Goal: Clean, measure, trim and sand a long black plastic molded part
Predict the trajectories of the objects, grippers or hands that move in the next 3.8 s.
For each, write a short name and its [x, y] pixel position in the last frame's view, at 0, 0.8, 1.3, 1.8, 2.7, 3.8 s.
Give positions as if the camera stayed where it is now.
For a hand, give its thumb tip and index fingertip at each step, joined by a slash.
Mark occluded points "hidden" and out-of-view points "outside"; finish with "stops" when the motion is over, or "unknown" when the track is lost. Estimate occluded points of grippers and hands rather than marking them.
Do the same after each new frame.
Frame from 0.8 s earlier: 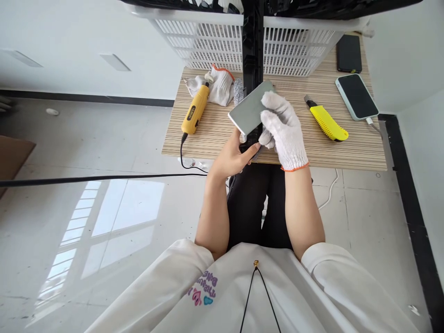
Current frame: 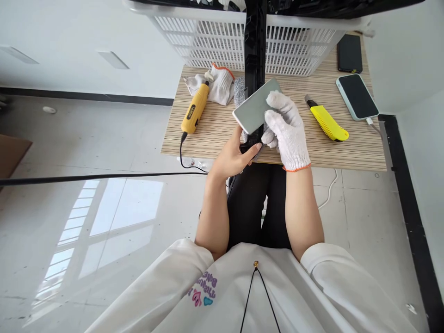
gray and white sanding sponge: [256, 106] [254, 112] [256, 108] [259, 108] [263, 107] [240, 159]
left hand: [262, 146]/[255, 145] [263, 146]/[256, 144] [262, 143]/[255, 134] [262, 152]/[252, 121] [257, 144]/[248, 129] [253, 150]/[249, 138]

